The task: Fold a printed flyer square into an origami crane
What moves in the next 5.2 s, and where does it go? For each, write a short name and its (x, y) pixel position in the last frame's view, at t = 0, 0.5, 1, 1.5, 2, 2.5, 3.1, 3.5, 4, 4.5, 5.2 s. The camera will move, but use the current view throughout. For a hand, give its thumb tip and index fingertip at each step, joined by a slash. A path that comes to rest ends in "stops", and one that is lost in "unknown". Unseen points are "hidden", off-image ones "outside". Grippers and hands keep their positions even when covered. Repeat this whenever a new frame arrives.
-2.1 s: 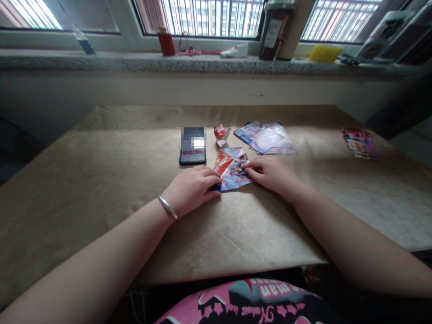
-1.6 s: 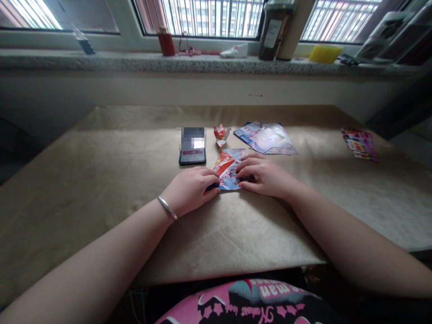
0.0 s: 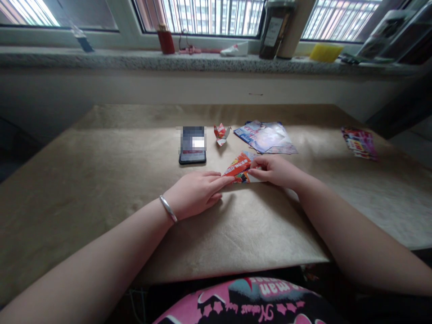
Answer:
left hand: (218, 194)/(235, 180) (221, 196)/(232, 183) (221, 197)/(232, 184) (222, 196)/(231, 184) (225, 198)/(236, 183) (222, 198)/(233, 185) (222, 198)/(232, 186) (222, 194)/(232, 186) (222, 192)/(231, 186) (218, 191)/(225, 191) (215, 190)/(225, 186)
right hand: (248, 172)/(253, 176) (246, 170)/(252, 172) (246, 170)/(252, 172) (249, 169)/(255, 170) (243, 170)/(246, 170) (235, 176)/(241, 176) stops

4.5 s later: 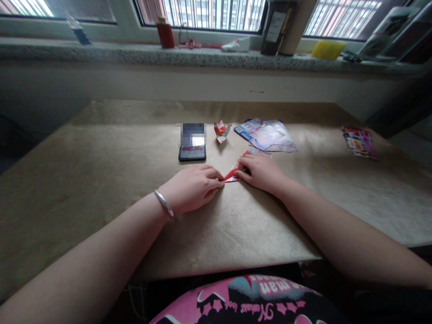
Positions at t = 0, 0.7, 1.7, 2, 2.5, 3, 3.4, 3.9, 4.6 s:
right hand: (235, 173)/(242, 173) (235, 173)/(243, 174) (235, 172)/(242, 174) (235, 173)/(242, 174) (235, 173)/(242, 174) (235, 173)/(241, 174) (234, 173)/(237, 172) (236, 180)/(229, 185) (239, 180)/(234, 184)

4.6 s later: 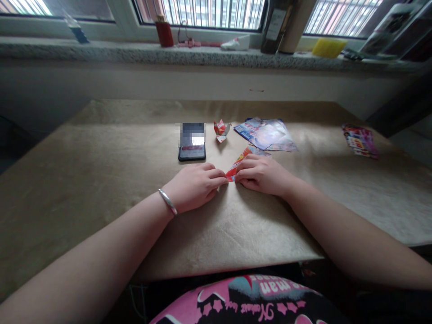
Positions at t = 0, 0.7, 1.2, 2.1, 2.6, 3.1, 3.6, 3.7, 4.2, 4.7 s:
right hand: (240, 179)/(235, 183) (235, 180)/(230, 183) (244, 180)/(239, 183) (236, 181)/(232, 183) (241, 179)/(240, 184) (241, 181)/(237, 184) (236, 179)/(233, 184) (237, 179)/(235, 184) (246, 180)/(245, 187) (243, 177)/(242, 184)

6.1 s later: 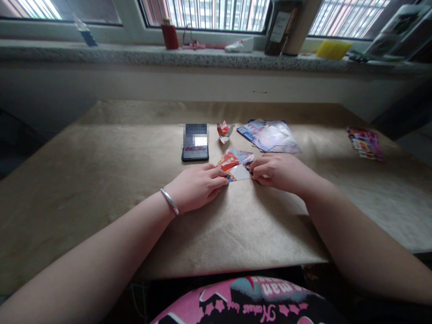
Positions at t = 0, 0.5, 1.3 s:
left hand: (221, 188)/(228, 185) (221, 188)/(229, 184) (225, 185)/(234, 176)
right hand: (257, 176)/(255, 183) (260, 176)/(259, 183) (245, 174)/(240, 166)

